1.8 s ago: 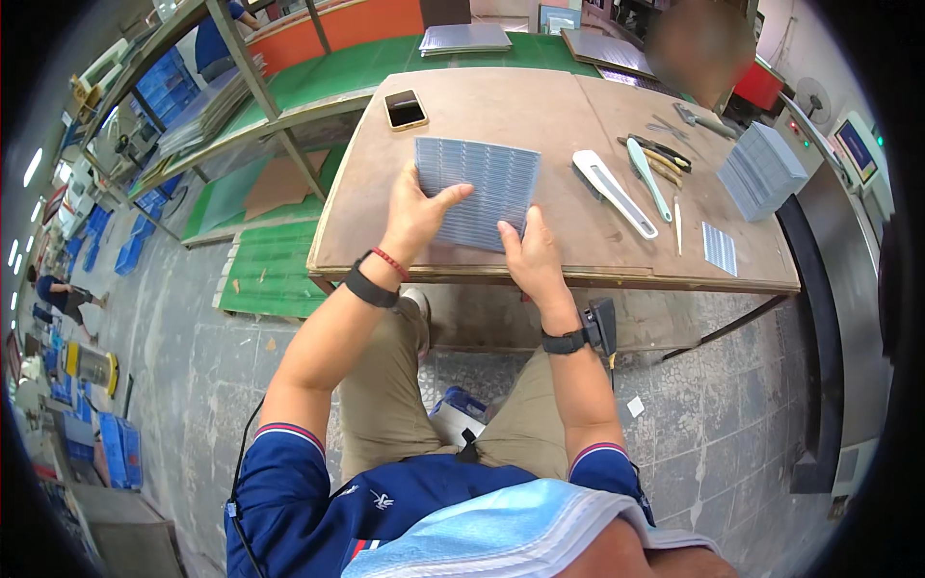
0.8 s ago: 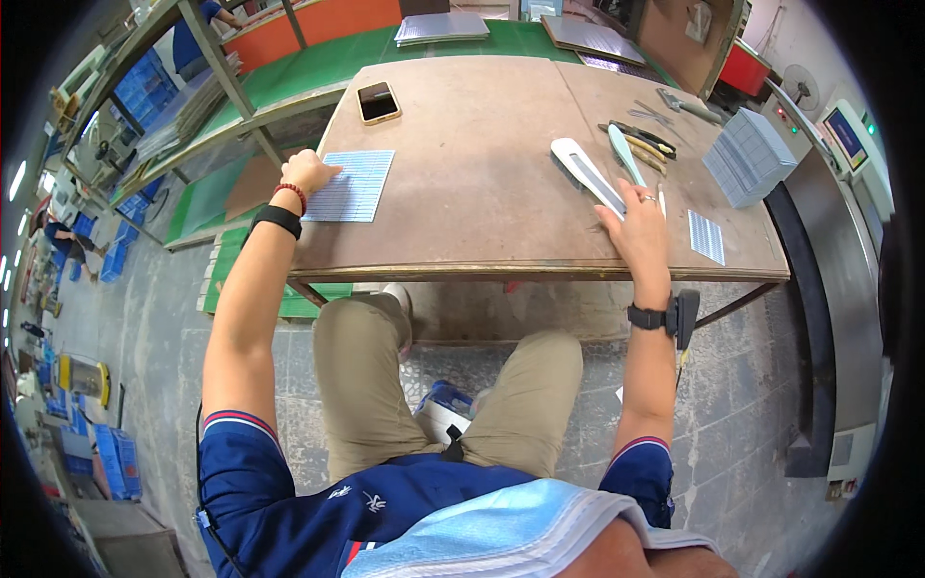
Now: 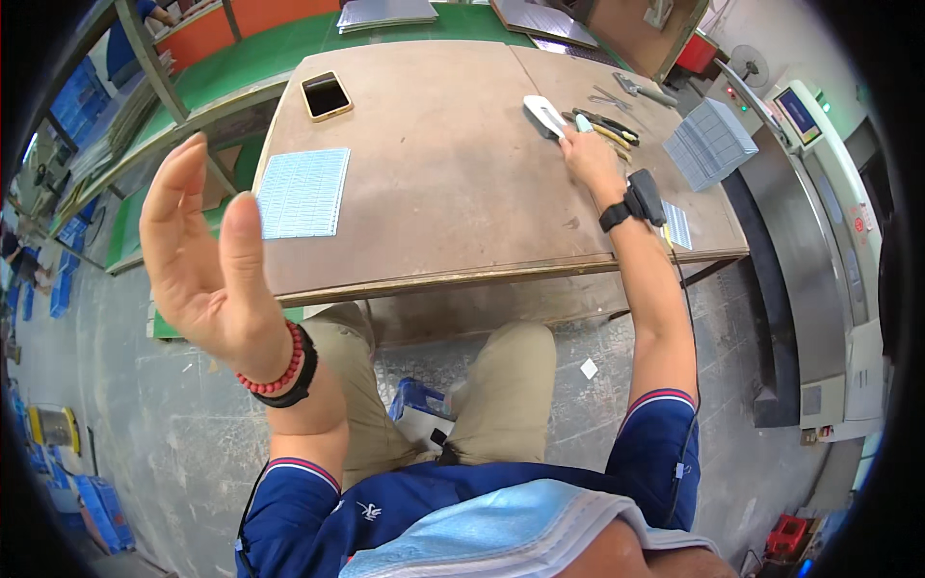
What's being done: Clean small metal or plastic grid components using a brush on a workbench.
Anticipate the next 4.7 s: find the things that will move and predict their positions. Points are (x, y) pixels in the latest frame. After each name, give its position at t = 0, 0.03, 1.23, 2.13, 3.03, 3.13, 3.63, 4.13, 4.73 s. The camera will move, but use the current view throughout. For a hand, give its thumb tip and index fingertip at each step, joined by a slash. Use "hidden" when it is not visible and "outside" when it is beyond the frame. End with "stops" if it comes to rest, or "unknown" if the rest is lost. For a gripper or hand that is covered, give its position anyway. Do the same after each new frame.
small mint green brush: (582, 124) (582, 124) (617, 117) (627, 133) stops
stack of light blue grid sheets: hidden hidden hidden (728, 130) (730, 141) (744, 147) (624, 105) (495, 143) (501, 107)
left hand: (235, 188)/(184, 147) (222, 192)/(176, 153) (188, 188)/(183, 165) (225, 166)/(216, 145) (241, 168)/(228, 143) (249, 158)/(233, 137) (251, 162)/(229, 145) (191, 185)/(172, 173) (131, 227)/(131, 208)
right hand: (557, 139)/(561, 133) (555, 139)/(559, 133) (631, 143)/(639, 141) (735, 142)/(742, 158) (742, 164)/(752, 168) (770, 174)/(772, 173) (681, 117)/(671, 116) (545, 143)/(549, 113) (520, 91)/(535, 88)

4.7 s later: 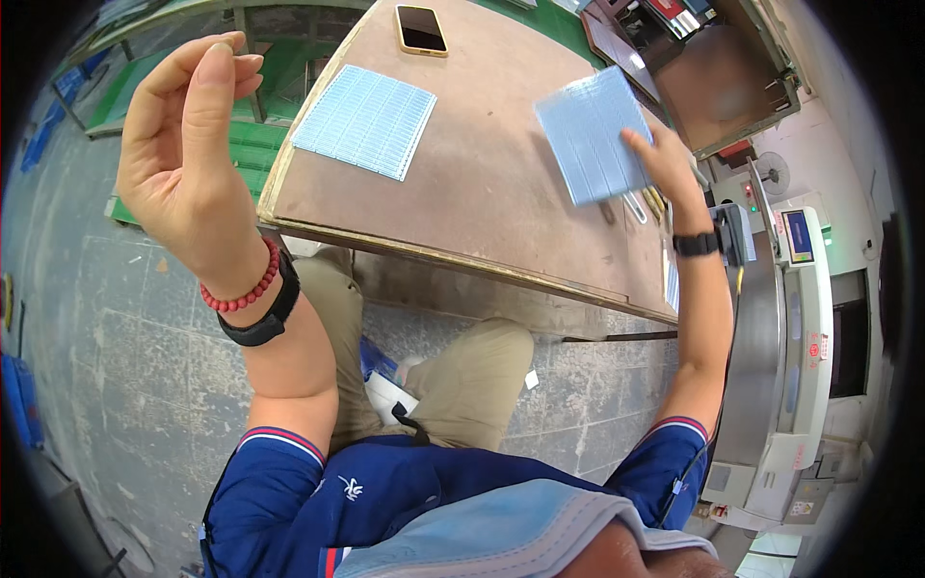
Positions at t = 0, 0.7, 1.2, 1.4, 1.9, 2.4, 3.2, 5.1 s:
large white brush: (632, 205) (632, 205) (632, 205) (632, 205) (632, 205) (602, 160) (547, 144) (554, 207)
stack of light blue grid sheets: (596, 136) (544, 88) (534, 84) stops
light blue grid sheet: hidden hidden hidden hidden (507, 147) (510, 180) (520, 192) (514, 191)
left hand: (191, 72)/(204, 44) (231, 61)/(243, 39) (252, 55)/(256, 39) (236, 57)/(241, 40) (251, 58)/(269, 32) (495, 270)/(499, 221) (491, 288)/(499, 233) (488, 283)/(502, 231)
right hand: (614, 129)/(622, 130) (561, 83)/(579, 92) (504, 74)/(540, 83) (504, 74)/(540, 83) (494, 180)/(531, 148) (606, 181)/(625, 164) (547, 178)/(553, 157) (566, 243)/(578, 222)

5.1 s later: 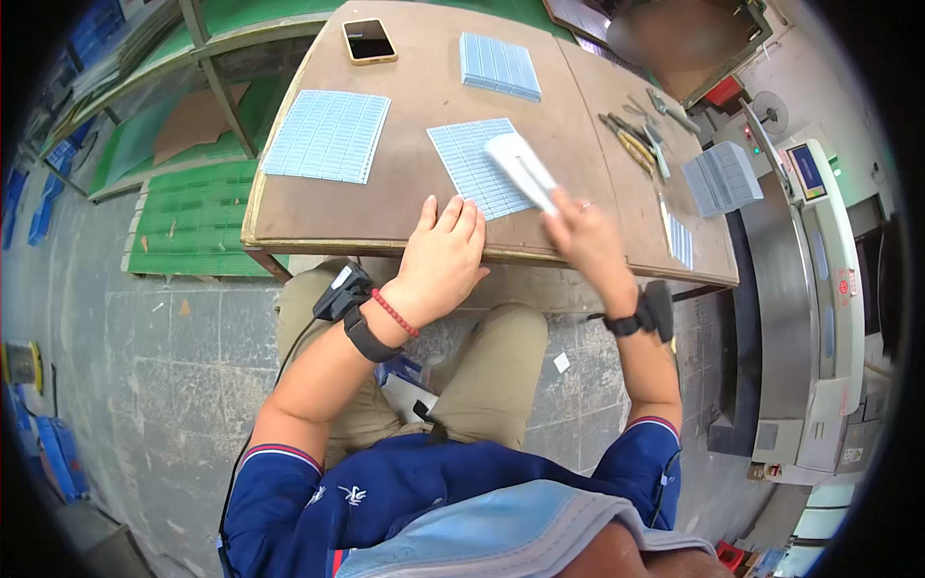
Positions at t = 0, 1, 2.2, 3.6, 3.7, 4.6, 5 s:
large white brush: (528, 175) (523, 123) (492, 189) (545, 237) (593, 210) (475, 182) (478, 186)
light blue grid sheet: (484, 168) (491, 165) (490, 162) (498, 191) stops
left hand: (478, 264)/(480, 209) (476, 265)/(480, 210) (480, 267)/(479, 212) (475, 285)/(474, 189) (473, 283)/(471, 195) unknown
right hand: (554, 211)/(563, 187) (539, 152)/(543, 133) (522, 233)/(529, 201) (564, 284)/(571, 249) (594, 250)/(605, 221) (499, 217)/(507, 191) (503, 225)/(513, 195)

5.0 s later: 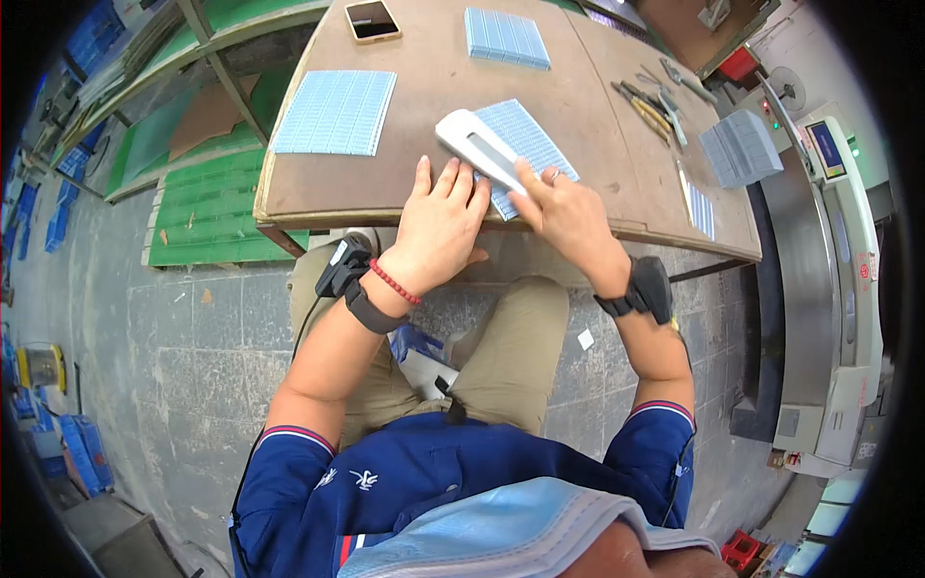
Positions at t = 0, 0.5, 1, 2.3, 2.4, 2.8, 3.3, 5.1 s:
large white brush: (488, 155) (557, 175) (601, 161) (467, 140) (486, 117) (491, 146) (592, 152) (648, 128)
light blue grid sheet: (512, 155) hidden hidden (504, 153) hidden hidden hidden (532, 145)
right hand: (517, 194)/(525, 164) (579, 220)/(587, 189) (598, 204)/(611, 175) (511, 161)/(516, 140) (513, 150)/(515, 131) (519, 185)/(522, 156) (599, 191)/(608, 166) (641, 164)/(630, 168)

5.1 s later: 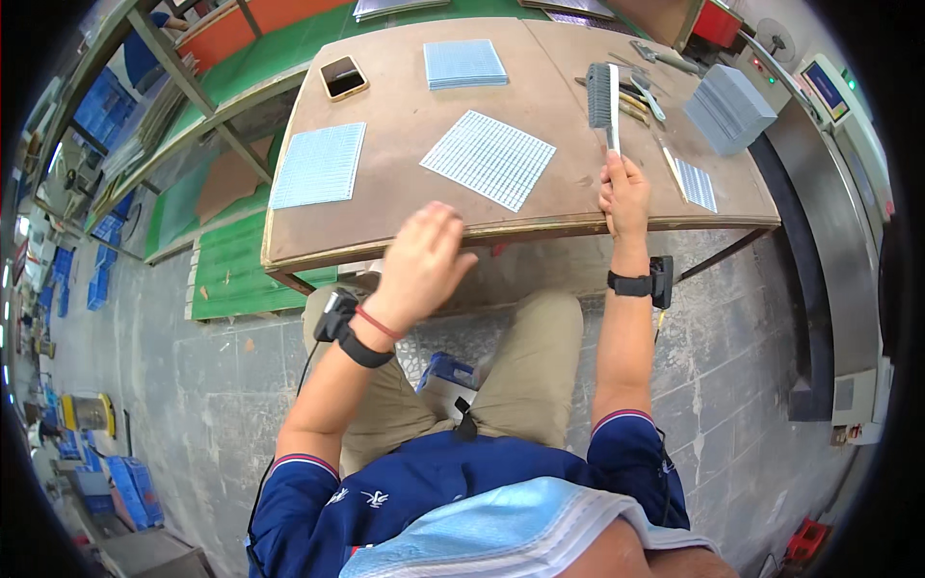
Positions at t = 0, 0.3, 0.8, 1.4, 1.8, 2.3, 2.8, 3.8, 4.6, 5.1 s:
large white brush: (608, 113) (526, 162) (530, 186) (539, 120) (538, 119) (467, 148) (464, 170) (586, 154) (500, 158) (461, 138)
left hand: (466, 258)/(459, 221) (495, 270)/(503, 210) (499, 265)/(505, 207) unknown
right hand: (611, 151)/(602, 159) (561, 189)/(563, 178) (560, 208)/(567, 193) (549, 148)/(562, 144) (547, 146)/(559, 136) (505, 159)/(513, 142) (502, 179)/(505, 156) (591, 185)/(606, 181) (533, 170)/(545, 158) (491, 156)/(500, 143)

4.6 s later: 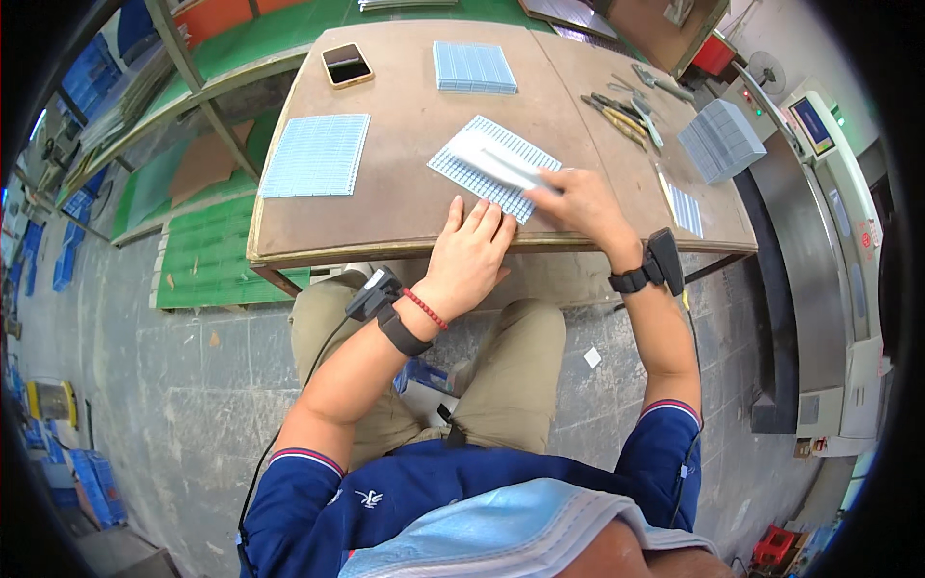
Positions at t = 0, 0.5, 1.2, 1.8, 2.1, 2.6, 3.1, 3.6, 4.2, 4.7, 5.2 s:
large white brush: (506, 165) (469, 140) (596, 116) (585, 120) (582, 116) (580, 119) (576, 122) (576, 123) (582, 126) (577, 148) (594, 149)
light blue grid sheet: (496, 168) (487, 162) (500, 179) (440, 154) (435, 173) (315, 144) (317, 155) stops
left hand: (500, 268)/(512, 217) (499, 267)/(512, 214) (485, 253)/(494, 206) (374, 155)/(378, 151) (381, 160)/(382, 157) (273, 127)/(269, 130) (367, 168)/(312, 129) (363, 157)/(316, 129) (473, 167)/(467, 124) (513, 260)/(506, 248) (491, 271)/(493, 256)
right hand: (539, 180)/(550, 170) (499, 163)/(506, 149) (605, 151)/(603, 151) (597, 156)/(600, 154) (597, 155)/(600, 152) (595, 156)/(600, 151) (592, 157)/(596, 151) (592, 158)/(597, 152) (595, 159)/(602, 152) (603, 166)/(609, 161) (625, 167)/(625, 164)

